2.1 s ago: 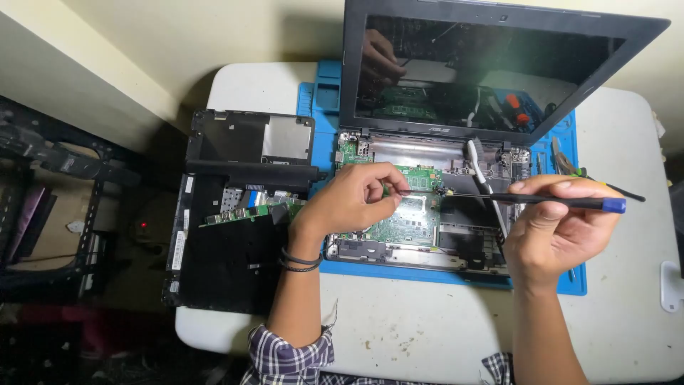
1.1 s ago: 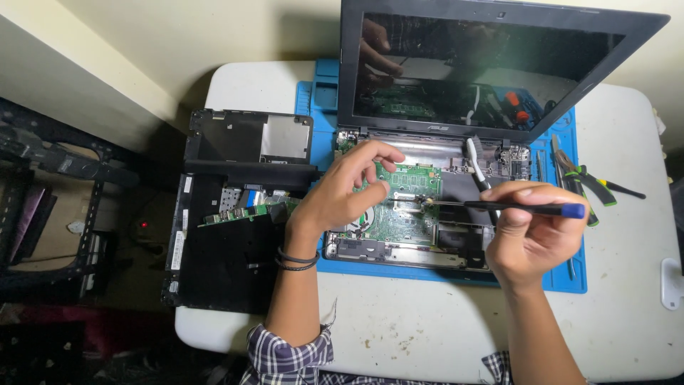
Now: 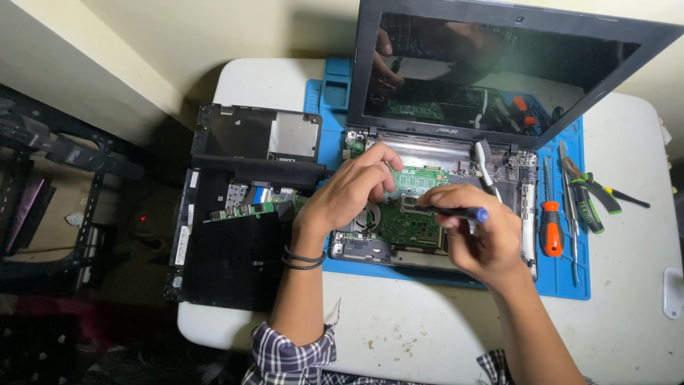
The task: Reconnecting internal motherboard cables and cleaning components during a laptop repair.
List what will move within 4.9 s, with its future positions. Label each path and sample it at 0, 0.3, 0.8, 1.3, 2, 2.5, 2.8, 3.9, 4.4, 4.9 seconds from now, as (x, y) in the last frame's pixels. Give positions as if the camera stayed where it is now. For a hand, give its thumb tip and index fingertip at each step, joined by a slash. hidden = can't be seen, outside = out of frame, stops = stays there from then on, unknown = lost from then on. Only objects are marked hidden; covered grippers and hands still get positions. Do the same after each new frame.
black precision screwdriver with blue cap: (442, 211) (422, 195) (412, 160) (414, 166) (415, 159) (417, 146) (423, 141) (414, 146) (419, 145) (493, 134)
left hand: (385, 174)/(401, 179) (381, 171)/(396, 175) (396, 168)/(418, 160) (408, 169)/(415, 171) (404, 172)/(411, 164) (407, 168)/(414, 161) (415, 166)/(423, 154) (412, 167)/(412, 152) (419, 162)/(432, 157) (418, 184)/(426, 165)
right hand: (439, 214)/(437, 203) (419, 194)/(422, 162) (411, 166)/(414, 135) (419, 161)/(406, 144) (421, 152)/(402, 130) (429, 135)/(409, 119) (422, 139)/(418, 122) (423, 146)/(407, 131) (416, 138)/(411, 131) (534, 100)/(540, 92)

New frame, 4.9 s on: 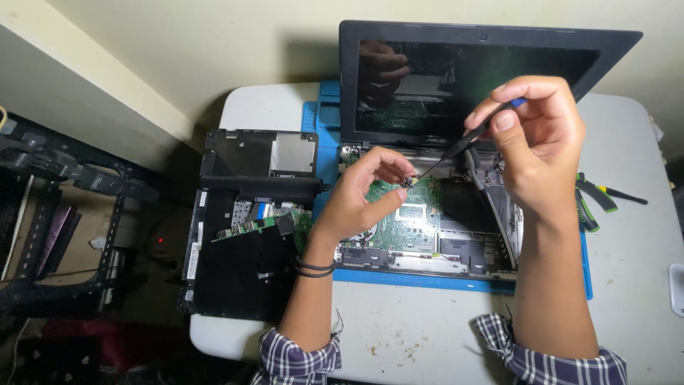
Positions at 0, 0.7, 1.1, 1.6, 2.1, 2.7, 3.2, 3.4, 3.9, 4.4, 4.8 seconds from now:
black precision screwdriver with blue cap: (466, 141) (471, 143) (471, 142) (469, 144) (464, 149) (463, 147) (463, 149) (467, 155) (485, 155) (492, 158) (494, 158)
left hand: (404, 191)/(410, 173) (411, 193)/(409, 183) (410, 195)/(409, 185) (414, 193)/(413, 186) (418, 198)/(419, 199) (415, 195)/(415, 194) (413, 189)/(411, 192) (408, 184)/(408, 190) (406, 192)/(408, 193) (409, 202)/(409, 195) (400, 195)/(406, 193)
right hand: (497, 109)/(504, 100) (503, 112)/(511, 101) (500, 110)/(507, 99) (490, 112)/(496, 101) (484, 110)/(486, 101) (484, 107)/(485, 96) (484, 112)/(486, 103) (498, 115)/(499, 104) (537, 116)/(539, 110) (552, 117)/(555, 113) (556, 119)/(561, 113)

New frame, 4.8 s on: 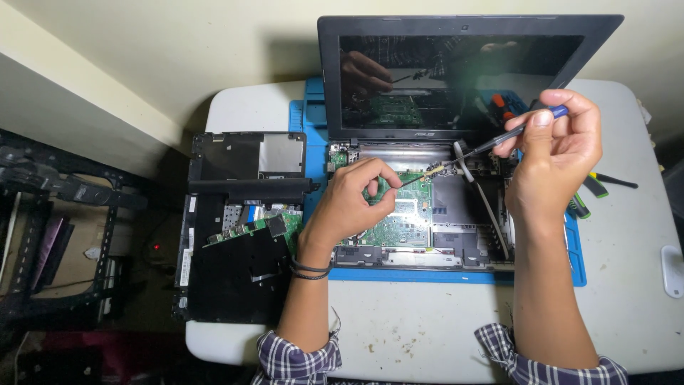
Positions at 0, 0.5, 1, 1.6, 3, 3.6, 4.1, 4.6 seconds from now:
black precision screwdriver with blue cap: (481, 149) (484, 148) (482, 149) (466, 161) (439, 181) (474, 170) stops
left hand: (389, 191)/(395, 189) (392, 191)/(393, 189) (393, 191)/(389, 188) (376, 200)/(388, 175) (361, 191)/(374, 185) (386, 207)/(386, 207) stops
right hand: (540, 107)/(546, 101) (548, 107)/(552, 101) (543, 111)/(548, 105) (518, 133)/(525, 125) (492, 153)/(503, 144) (538, 144)/(548, 132) (544, 142)/(556, 131) (545, 144)/(557, 133)

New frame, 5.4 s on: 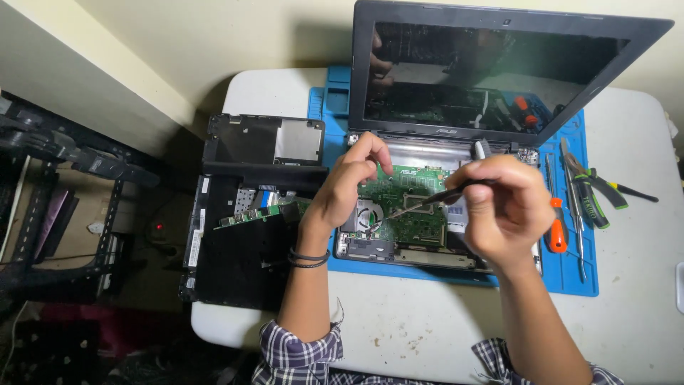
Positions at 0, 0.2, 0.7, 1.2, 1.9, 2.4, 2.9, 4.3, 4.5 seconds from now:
black precision screwdriver with blue cap: (438, 198) (411, 210) (403, 216) (398, 220) (382, 190) (384, 191) (374, 205) (373, 203) (370, 201)
left hand: (372, 170)/(387, 167) (369, 162)/(385, 166) (370, 162)/(386, 167) (369, 160)/(386, 167) (368, 146)/(395, 166) (362, 138)/(392, 166) stops
right hand: (471, 181)/(474, 170) (438, 196)/(434, 186) (420, 205)/(415, 197) (407, 210)/(404, 209) (390, 172)/(374, 153) (397, 168)/(377, 162) (382, 199)/(373, 192) (381, 204)/(359, 183) (378, 203)/(363, 185)

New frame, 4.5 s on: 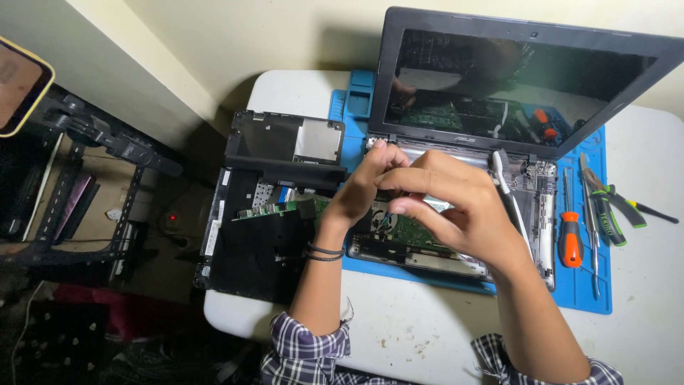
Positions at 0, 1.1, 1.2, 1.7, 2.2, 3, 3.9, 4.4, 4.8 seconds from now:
black precision screwdriver with blue cap: (389, 201) (396, 202) (396, 204) (400, 197) (425, 144) (405, 139) (411, 145) stops
left hand: (382, 140)/(407, 177) (386, 142)/(399, 177) (384, 139)/(402, 177) (387, 143)/(415, 174) (409, 158)/(417, 177) (395, 154)/(405, 169) (398, 158)/(410, 173) stops
right hand: (397, 203)/(383, 186) (402, 184)/(386, 176) (401, 194)/(389, 188) (408, 174)/(407, 169) (478, 136)/(512, 100) (379, 228)/(392, 239) (384, 221)/(398, 232) (381, 231)/(392, 242) (415, 199)/(416, 196)

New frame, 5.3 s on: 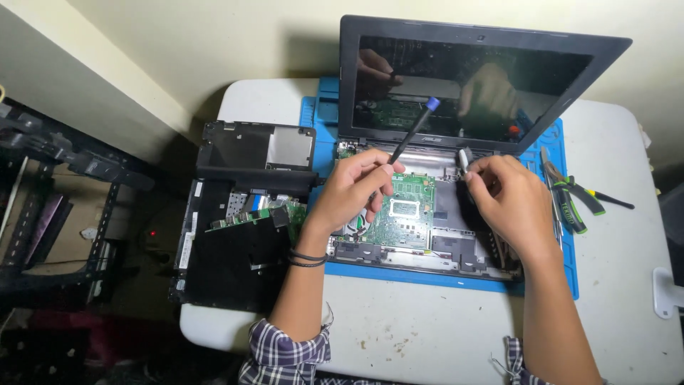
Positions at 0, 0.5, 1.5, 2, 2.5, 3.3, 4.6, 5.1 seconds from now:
black precision screwdriver with blue cap: (400, 149) (435, 179) (427, 218) (427, 218) (427, 218) (427, 218) hidden hidden
black insulating sheet with cutouts: (248, 261) (248, 261) (248, 261) (248, 261) (249, 261) (277, 258) (396, 189) (379, 179)
left hand: (390, 170)/(402, 172) (412, 183)/(425, 176) (404, 202)/(409, 202) (416, 200)/(416, 195) (421, 196)/(420, 195) (334, 236)/(337, 214) (372, 160)/(392, 124) (350, 153)/(371, 114)
right hand: (471, 177)/(473, 176) (471, 186)/(489, 200) (442, 181)/(431, 181) (303, 252)/(300, 231) (302, 250)/(270, 248) (314, 237)/(307, 234) (443, 207)/(446, 197) (463, 200)/(464, 202)

